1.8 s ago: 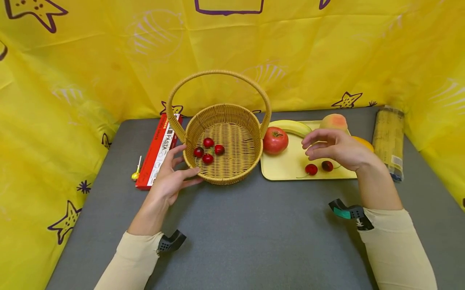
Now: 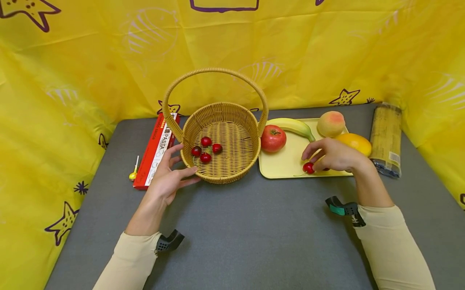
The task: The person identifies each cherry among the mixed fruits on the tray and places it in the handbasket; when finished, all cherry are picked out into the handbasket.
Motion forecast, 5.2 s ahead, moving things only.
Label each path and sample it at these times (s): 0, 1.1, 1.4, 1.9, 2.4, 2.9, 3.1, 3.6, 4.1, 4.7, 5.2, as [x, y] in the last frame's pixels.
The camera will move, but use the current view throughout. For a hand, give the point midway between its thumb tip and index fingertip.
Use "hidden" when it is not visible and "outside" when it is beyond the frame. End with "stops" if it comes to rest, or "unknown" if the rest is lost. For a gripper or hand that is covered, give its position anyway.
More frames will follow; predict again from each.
bright red cherry: [309, 168] [302, 167] [300, 167] [299, 166] [297, 164] [296, 163] [296, 162] [294, 160] [292, 157] [278, 152] [258, 150]
right hand: [307, 166] [300, 167] [301, 162] [298, 166] [295, 166] [294, 164] [294, 164] [293, 162] [290, 158] [276, 154] [256, 152]

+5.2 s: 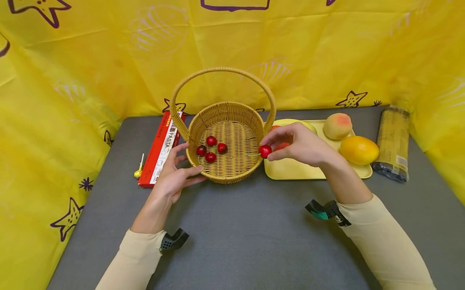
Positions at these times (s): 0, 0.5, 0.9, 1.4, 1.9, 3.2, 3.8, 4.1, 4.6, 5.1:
bright red cherry: [265, 151] [251, 146] [239, 143] [225, 140] [222, 137] [219, 136] [217, 137] [218, 138] [219, 140] [222, 142]
right hand: [263, 153] [248, 148] [237, 145] [222, 141] [220, 137] [218, 136] [215, 137] stops

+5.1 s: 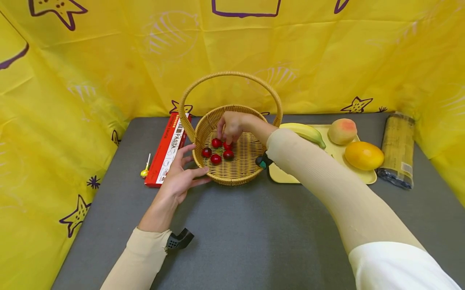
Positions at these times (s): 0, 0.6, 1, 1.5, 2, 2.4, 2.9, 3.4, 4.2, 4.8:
right hand: [221, 141] [219, 136] [220, 136] [228, 139] [249, 143] [277, 143] [308, 144] [326, 148] [342, 155] [338, 161]

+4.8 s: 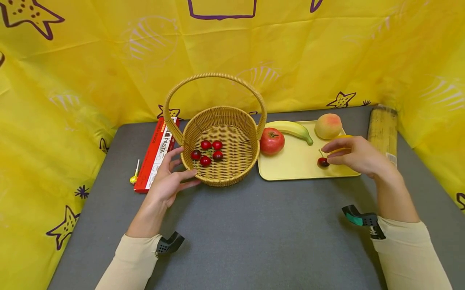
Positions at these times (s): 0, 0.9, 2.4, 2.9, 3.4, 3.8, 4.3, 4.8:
dark red cherry: [323, 162] [321, 161] [312, 163] [310, 163] [307, 162] [301, 158] [282, 157] [258, 155]
right hand: [324, 156] [324, 160] [309, 166] [307, 165] [305, 164] [299, 160] [280, 159] [257, 157]

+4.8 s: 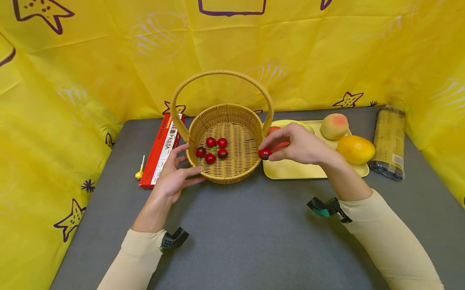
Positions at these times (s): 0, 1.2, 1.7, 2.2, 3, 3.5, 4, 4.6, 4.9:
dark red cherry: [264, 153] [225, 137] [217, 136] [213, 134] [212, 141] [212, 144] stops
right hand: [263, 156] [223, 138] [215, 136] [211, 135] [208, 142] [209, 144] [208, 144] stops

